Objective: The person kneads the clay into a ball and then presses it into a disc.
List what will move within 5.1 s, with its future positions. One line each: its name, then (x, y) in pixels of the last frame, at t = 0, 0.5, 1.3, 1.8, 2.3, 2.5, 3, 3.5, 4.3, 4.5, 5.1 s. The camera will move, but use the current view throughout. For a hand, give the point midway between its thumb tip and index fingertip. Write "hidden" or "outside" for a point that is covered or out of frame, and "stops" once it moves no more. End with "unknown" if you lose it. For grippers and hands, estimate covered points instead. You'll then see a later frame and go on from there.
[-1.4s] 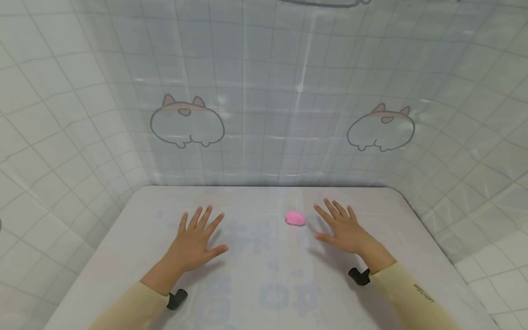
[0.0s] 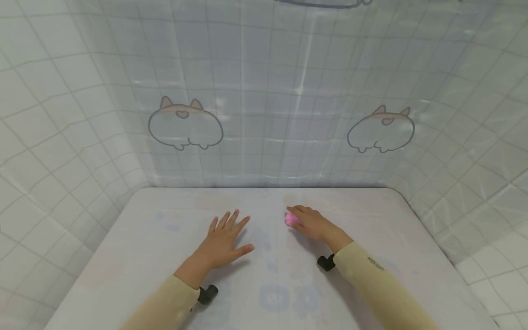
pink clay: (293, 219) (290, 217) (282, 207) (273, 211) (261, 221) (261, 222) (260, 226) (267, 229) (265, 231) (267, 229) (272, 224)
right hand: (283, 218) (280, 217) (271, 207) (263, 212) (251, 222) (251, 222) (262, 208) (275, 180) (261, 200) (265, 196) (272, 187)

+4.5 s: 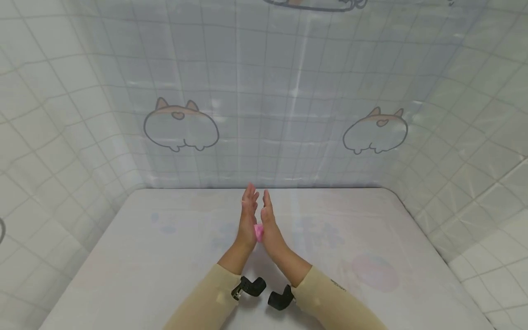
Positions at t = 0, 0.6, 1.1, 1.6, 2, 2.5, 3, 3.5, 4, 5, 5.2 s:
pink clay: (259, 232) (265, 227) (266, 225) (263, 227) (265, 230) (271, 231) (272, 230) (268, 232) (264, 233) (274, 230) (272, 231)
left hand: (240, 191) (256, 195) (253, 196) (246, 190) (250, 193) (260, 202) (257, 202) (254, 198) (247, 193) (259, 206) (256, 205)
right hand: (258, 198) (265, 190) (262, 186) unknown

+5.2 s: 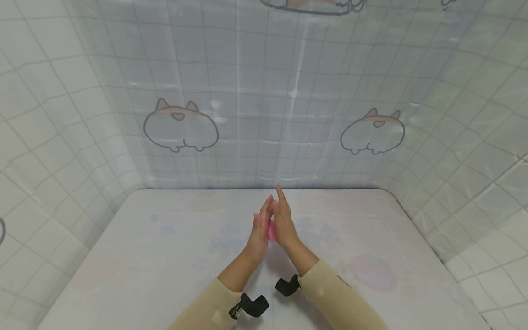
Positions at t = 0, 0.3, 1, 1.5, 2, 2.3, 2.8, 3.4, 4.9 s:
left hand: (256, 204) (254, 200) (251, 198) (260, 207) (258, 208) (252, 203) (247, 197) (259, 206) (249, 199)
right hand: (269, 193) (266, 201) (263, 205) (274, 195) (272, 194) (266, 200) (266, 209) (277, 201) (261, 211)

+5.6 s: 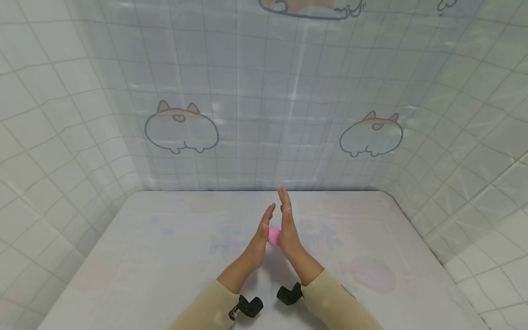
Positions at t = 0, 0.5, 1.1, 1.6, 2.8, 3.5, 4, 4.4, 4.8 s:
pink clay: (275, 237) (273, 237) (263, 233) (266, 235) (263, 241) (270, 242) (265, 241) (268, 240) (271, 241)
left hand: (262, 214) (260, 214) (244, 200) (255, 209) (249, 205) (258, 214) (251, 204) (256, 206) (259, 211)
right hand: (278, 198) (271, 200) (259, 207) (269, 201) (263, 210) (269, 203) (261, 209) (268, 206) (270, 201)

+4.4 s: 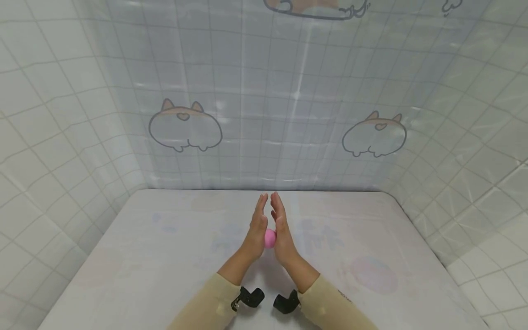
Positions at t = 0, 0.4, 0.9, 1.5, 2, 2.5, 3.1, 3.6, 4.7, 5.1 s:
left hand: (258, 205) (261, 210) (253, 203) (255, 205) (259, 206) (246, 198) (260, 208) stops
right hand: (271, 205) (272, 199) (264, 204) (268, 203) (267, 198) (258, 207) (269, 202) (273, 197) stops

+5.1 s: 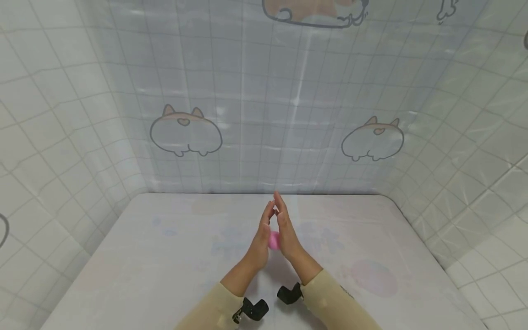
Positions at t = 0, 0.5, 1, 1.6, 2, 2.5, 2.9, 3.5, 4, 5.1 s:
left hand: (263, 212) (251, 203) (249, 200) (264, 211) (253, 205) (248, 201) (263, 210) (258, 208) (246, 201) (252, 205)
right hand: (271, 203) (261, 211) (264, 212) (275, 197) (264, 203) (260, 209) (275, 198) (268, 202) (257, 213) (261, 206)

